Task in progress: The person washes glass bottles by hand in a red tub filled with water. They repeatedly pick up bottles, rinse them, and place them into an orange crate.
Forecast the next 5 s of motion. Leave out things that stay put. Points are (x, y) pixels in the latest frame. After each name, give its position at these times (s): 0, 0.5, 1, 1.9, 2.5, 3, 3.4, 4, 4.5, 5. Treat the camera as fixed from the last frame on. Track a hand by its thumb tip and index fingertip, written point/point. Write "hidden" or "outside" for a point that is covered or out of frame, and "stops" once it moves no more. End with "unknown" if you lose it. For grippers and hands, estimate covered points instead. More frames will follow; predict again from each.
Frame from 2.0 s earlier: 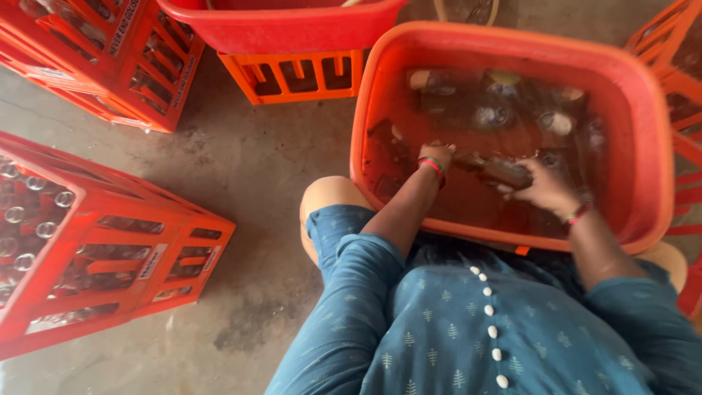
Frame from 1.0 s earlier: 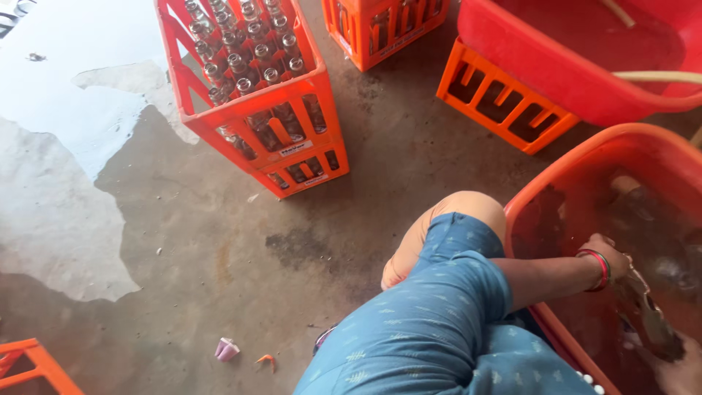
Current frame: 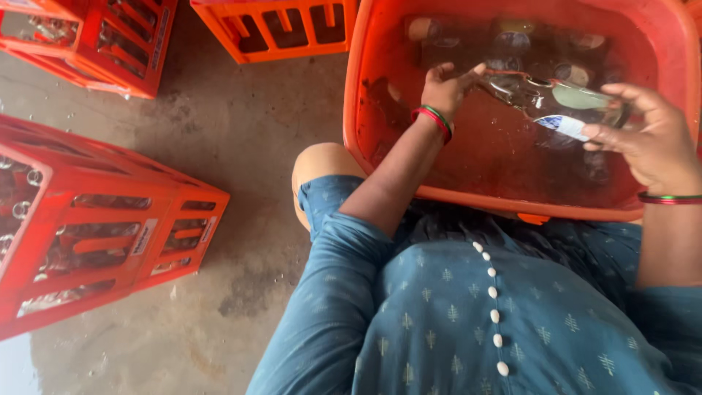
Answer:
clear glass bottle with blue-white label: (554, 101) (576, 83) (586, 79) (633, 52) (673, 19) (544, 73) (495, 84) outside outside (602, 163)
left hand: (481, 68)/(450, 65) (485, 66)/(469, 72) (491, 65)/(488, 75) (476, 60)/(480, 73) (428, 62)/(414, 71) (501, 117)/(492, 73) (518, 125)/(490, 63) (616, 65)/(648, 26) (477, 116)/(474, 82) (438, 123)/(437, 96)
right hand: (593, 128)/(604, 92) (624, 97)/(656, 59) (654, 62)/(669, 43) (693, 48)/(670, 63) outside/(690, 75) (607, 76)/(566, 81) (533, 102)/(517, 101) (696, 80)/outside outside (588, 157)/(600, 152)

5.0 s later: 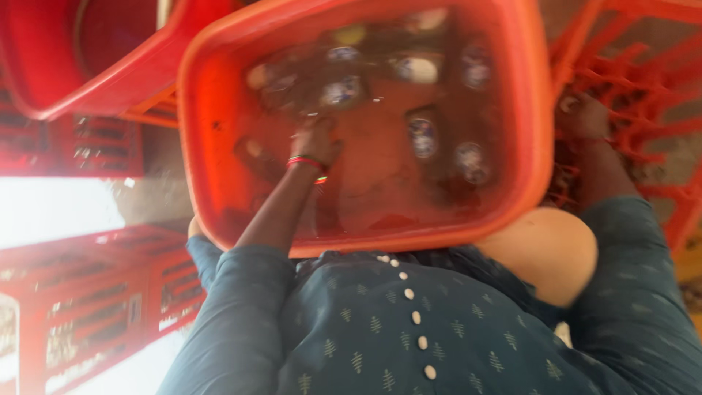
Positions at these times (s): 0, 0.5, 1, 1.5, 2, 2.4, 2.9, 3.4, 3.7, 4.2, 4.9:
clear glass bottle with blue-white label: (469, 162) (469, 162) (468, 155) (457, 132) (291, 206) (316, 201) (308, 178) (302, 180) (315, 183) (308, 182) (303, 185)
clear glass bottle with blue-white label: (424, 143) (427, 131) (409, 148) (380, 158) (364, 175) (350, 189) stops
left hand: (342, 141)/(335, 114) (444, 166)/(463, 159) (420, 160)/(434, 142) (375, 139)/(374, 118) (342, 126)/(318, 100) (331, 114)/(339, 120) (343, 111)/(352, 117) (316, 116)/(317, 107) (317, 117)/(301, 110) (319, 115)/(310, 121) (322, 116)/(315, 123)
right hand: (549, 109)/(567, 97) (593, 86)/(600, 72) (481, 134)/(494, 125) (480, 139)/(490, 100) (383, 177)/(372, 115) (403, 170)/(401, 134) (393, 163)/(404, 130) (428, 123)/(404, 123) (429, 124)/(405, 149) (413, 127)/(416, 130) (412, 125)/(417, 129)

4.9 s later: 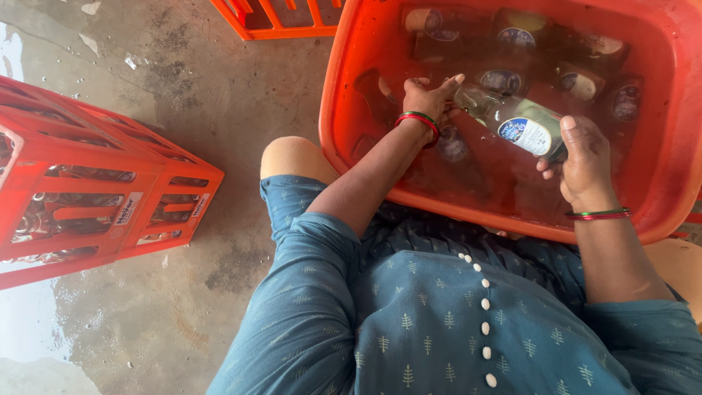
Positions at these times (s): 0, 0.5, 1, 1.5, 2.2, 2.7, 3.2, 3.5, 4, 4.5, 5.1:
clear glass bottle with blue-white label: (513, 123) (515, 123) (517, 123) (518, 124) (520, 125) (520, 125) (518, 124) (542, 127) (555, 99) (565, 98) (538, 97)
left hand: (462, 74)/(429, 80) (460, 76)/(429, 82) (460, 79)/(429, 84) (461, 81)/(431, 84) (463, 81)/(431, 88) (462, 82)/(432, 89) (458, 81)/(436, 89) (483, 101)/(479, 94) (494, 81)/(496, 69) (495, 84)/(495, 81) (497, 75)/(495, 76)
right hand: (570, 116)/(555, 124) (573, 115)/(552, 125) (576, 114)/(555, 126) (577, 114)/(559, 127) (579, 116)/(564, 127) (580, 116)/(566, 128) (573, 120)/(562, 127) (588, 121)/(551, 122) (617, 94)/(587, 102) (620, 91)/(594, 94) (617, 94)/(591, 95)

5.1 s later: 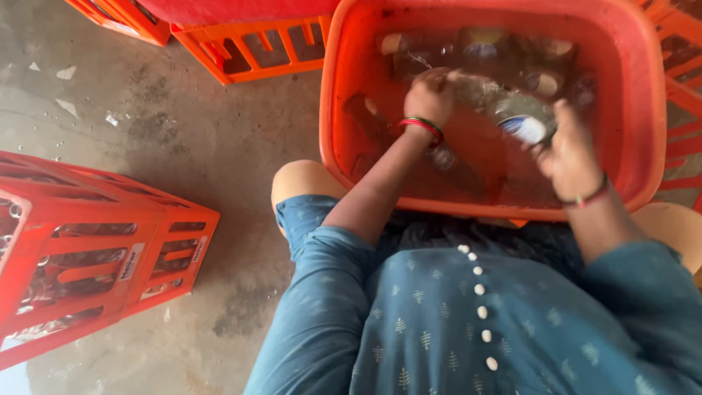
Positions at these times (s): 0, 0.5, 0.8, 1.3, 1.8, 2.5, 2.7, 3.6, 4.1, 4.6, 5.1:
clear glass bottle with blue-white label: (507, 109) (530, 108) (537, 108) (550, 106) (556, 102) (561, 96) (563, 97) (514, 136) (510, 145) (517, 134) (525, 128)
left hand: (467, 95)/(465, 96) (477, 93)/(472, 92) (465, 78)/(451, 81) (463, 91)/(451, 95) (466, 88)/(464, 94) (470, 93)/(464, 95) (470, 99)/(460, 96) (476, 116)/(465, 108) (476, 123)/(472, 117) (486, 112)/(483, 100) (471, 88)/(468, 89)
right hand: (574, 97)/(553, 101) (580, 96)/(559, 102) (599, 95)/(586, 105) (607, 109)/(614, 95) (614, 102)/(626, 86) (620, 100)/(639, 80) (617, 102)/(636, 83) (531, 166)/(545, 133) (536, 169)/(542, 153) (537, 169)/(546, 134) (543, 164)/(542, 131)

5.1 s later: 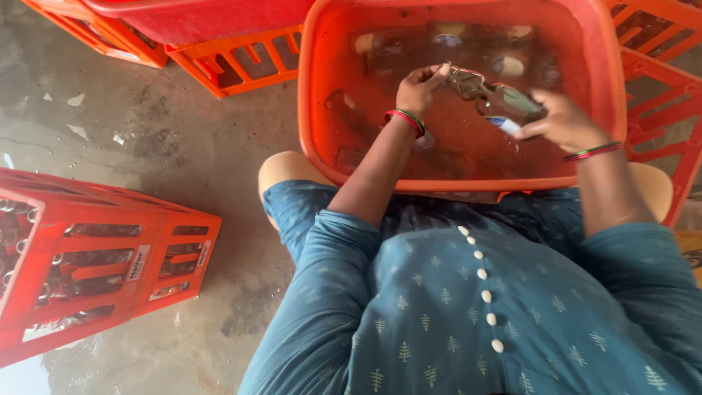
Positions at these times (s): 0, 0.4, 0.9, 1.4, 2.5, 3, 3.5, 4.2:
clear glass bottle with blue-white label: (499, 101) (505, 71) (514, 57) (510, 54) hidden (652, 141) (618, 163) hidden
clear glass bottle with blue-white label: (506, 66) (506, 66) (506, 66) (506, 66) (506, 66) (534, 54) (511, 63) (507, 101)
right hand: (519, 133)/(516, 103) (553, 77)/(539, 46) (558, 51)/(550, 34) (552, 19)/(553, 26) outside (649, 137)/(669, 137) (611, 161)/(619, 160) (585, 90)/(593, 74)

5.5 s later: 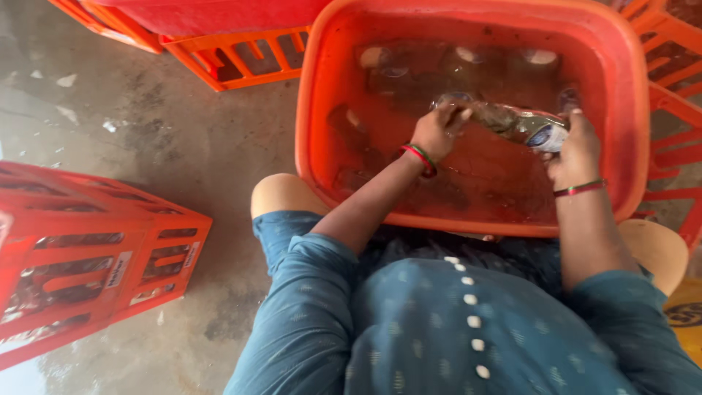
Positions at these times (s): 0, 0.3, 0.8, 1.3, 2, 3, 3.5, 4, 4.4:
clear glass bottle with blue-white label: (520, 125) (511, 124) (511, 127) (507, 127) (490, 122) (511, 125) (520, 120) (525, 119) (498, 132)
left hand: (446, 108)/(443, 95) (450, 101)/(447, 95) (453, 108)/(452, 97) (455, 106)/(453, 98) (459, 81)/(439, 71) (470, 88)/(470, 97) (472, 85)/(473, 95) (472, 84)/(470, 101) (455, 100)/(454, 96)
right hand: (566, 106)/(552, 118) (563, 111)/(542, 118) (564, 116)/(530, 119) (557, 120)/(524, 121) (542, 124)/(516, 126) (618, 98)/(583, 125) (643, 91)/(603, 115) (637, 91)/(603, 118) (548, 121)/(538, 123)

